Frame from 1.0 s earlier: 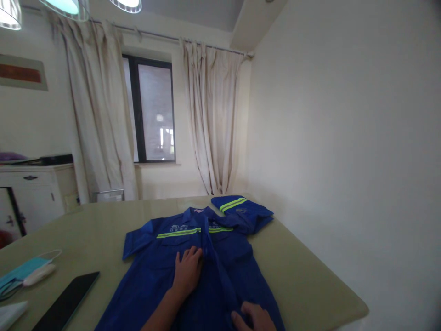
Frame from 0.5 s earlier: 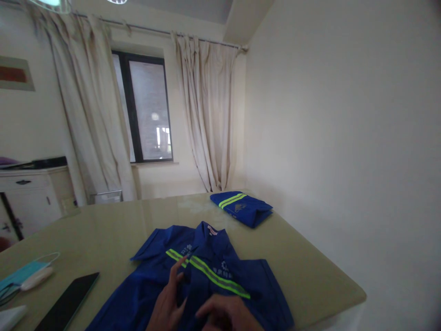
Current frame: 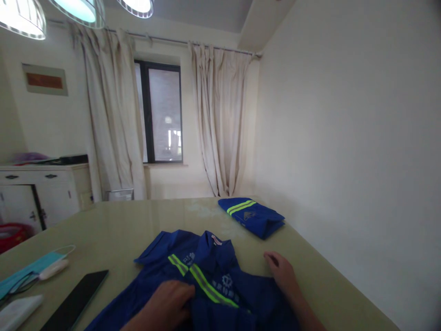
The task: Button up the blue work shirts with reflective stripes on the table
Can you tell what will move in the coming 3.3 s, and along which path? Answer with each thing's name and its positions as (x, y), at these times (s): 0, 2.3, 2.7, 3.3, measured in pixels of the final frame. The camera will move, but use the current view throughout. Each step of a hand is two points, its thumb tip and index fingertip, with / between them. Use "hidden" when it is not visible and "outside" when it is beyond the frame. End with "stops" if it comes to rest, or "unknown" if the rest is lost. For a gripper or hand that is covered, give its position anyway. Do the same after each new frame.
blue work shirt with reflective stripes: (200, 292) (122, 242) stops
blue work shirt with reflective stripes: (253, 216) (222, 272) (180, 282) (203, 278)
left hand: (184, 305)/(191, 301) (199, 269)/(203, 263) (122, 303)/(108, 288) unknown
right hand: (267, 255)/(263, 257) (254, 278)/(252, 268) (243, 292)/(243, 278) (275, 300)/(261, 297)

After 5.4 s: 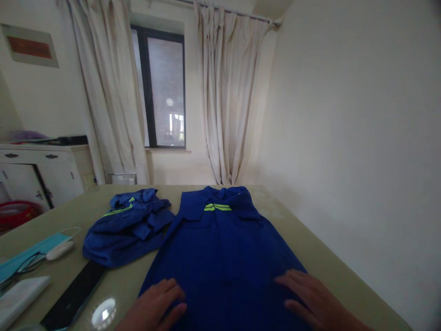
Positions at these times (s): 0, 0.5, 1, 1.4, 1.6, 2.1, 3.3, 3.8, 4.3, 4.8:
blue work shirt with reflective stripes: (222, 257) (224, 245) (217, 231) (218, 234) (219, 232) (218, 230) (219, 233) stops
right hand: (285, 310)/(272, 284) (218, 275)/(218, 250) (229, 230)/(223, 233) (228, 231)/(228, 237) (228, 232)/(230, 238) (224, 244)/(224, 245) (230, 233)/(229, 242) (226, 238)/(227, 248) (226, 237)/(231, 248) (224, 243)/(225, 248)

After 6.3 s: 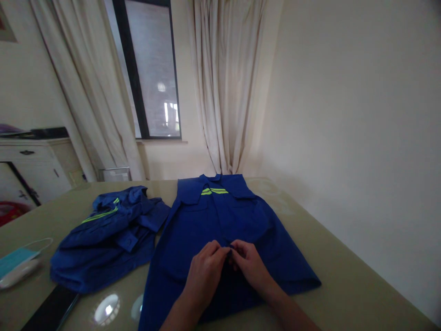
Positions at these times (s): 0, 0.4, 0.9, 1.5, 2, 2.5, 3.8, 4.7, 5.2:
blue work shirt with reflective stripes: (222, 239) (222, 240) (222, 248) (222, 250) (222, 249) (222, 251) (222, 254) (228, 259) (226, 257)
left hand: (223, 255)/(230, 255) (232, 269)/(243, 273) (223, 255)/(224, 267) (223, 250)/(230, 245) (225, 256)/(221, 236) (227, 252)/(225, 250) (230, 264)/(234, 246) (220, 253)/(228, 259) (226, 243)/(218, 235)
right hand: (225, 248)/(228, 257) (243, 233)/(244, 241) (235, 242)/(234, 248) (232, 257)/(231, 257) (239, 246)/(236, 241) (229, 256)/(228, 254) (242, 247)/(233, 237) (233, 244)/(228, 239) (236, 238)/(229, 242)

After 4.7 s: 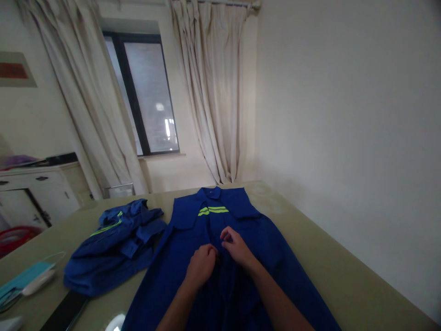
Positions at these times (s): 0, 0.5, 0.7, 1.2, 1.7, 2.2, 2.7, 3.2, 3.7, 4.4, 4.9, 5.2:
left hand: (212, 254)/(220, 259) (217, 245)/(212, 238) (215, 240)/(212, 236) (215, 241)/(211, 236) (216, 240)/(214, 233) (212, 239)/(212, 233) (212, 240)/(212, 236) (218, 243)/(219, 239) (217, 239)/(219, 240) stops
right hand: (225, 246)/(220, 241) (226, 239)/(220, 243) (220, 248)/(217, 244) (217, 247)/(214, 250) (221, 245)/(222, 245) (224, 249)/(216, 246) (220, 263)/(208, 260) (218, 246)/(213, 235) (223, 241)/(219, 243) (222, 245)/(218, 243) stops

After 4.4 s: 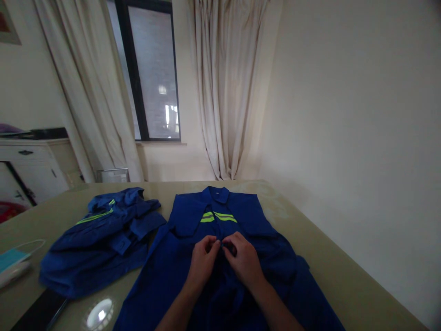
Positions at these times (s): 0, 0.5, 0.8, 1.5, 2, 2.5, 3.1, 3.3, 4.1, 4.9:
blue work shirt with reflective stripes: (219, 262) (220, 262) (220, 262) (219, 263) (226, 264) (227, 286) (224, 280) (225, 273) (223, 260) (224, 258)
left hand: (222, 239)/(221, 243) (222, 240)/(221, 243) (220, 239)/(220, 241) (221, 238)/(222, 239) (220, 248)/(221, 231) (223, 279)/(221, 252) (222, 327)/(230, 285) (218, 286)/(223, 276) (223, 232)/(223, 234) (224, 230)/(226, 231)
right hand: (226, 247)/(222, 245) (225, 243)/(222, 246) (224, 244)/(220, 247) (224, 242)/(222, 248) (239, 231)/(239, 225) (232, 264)/(228, 260) (227, 241)/(226, 230) (235, 241)/(230, 229) (227, 238)/(222, 233) (227, 237)/(222, 237)

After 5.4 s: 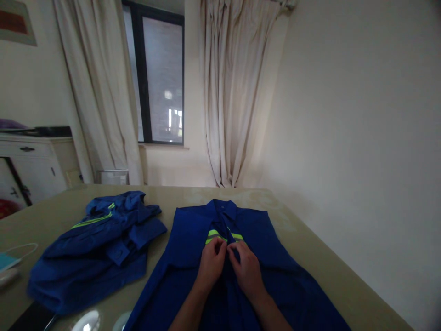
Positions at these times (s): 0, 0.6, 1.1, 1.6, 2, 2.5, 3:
blue work shirt with reflective stripes: (226, 271) (226, 282) (226, 288) (226, 285) (225, 281) (227, 277) (227, 266)
left hand: (226, 242)/(228, 248) (224, 242)/(226, 246) (220, 242)/(222, 247) (220, 242)/(223, 243) (218, 242)/(222, 243) (222, 246)/(226, 249) (224, 247)/(228, 233)
right hand: (230, 248)/(227, 250) (229, 251)/(226, 249) (226, 251)/(222, 254) (226, 250)/(224, 253) (226, 249)/(221, 250) (228, 249)/(226, 253) (241, 232)/(237, 230)

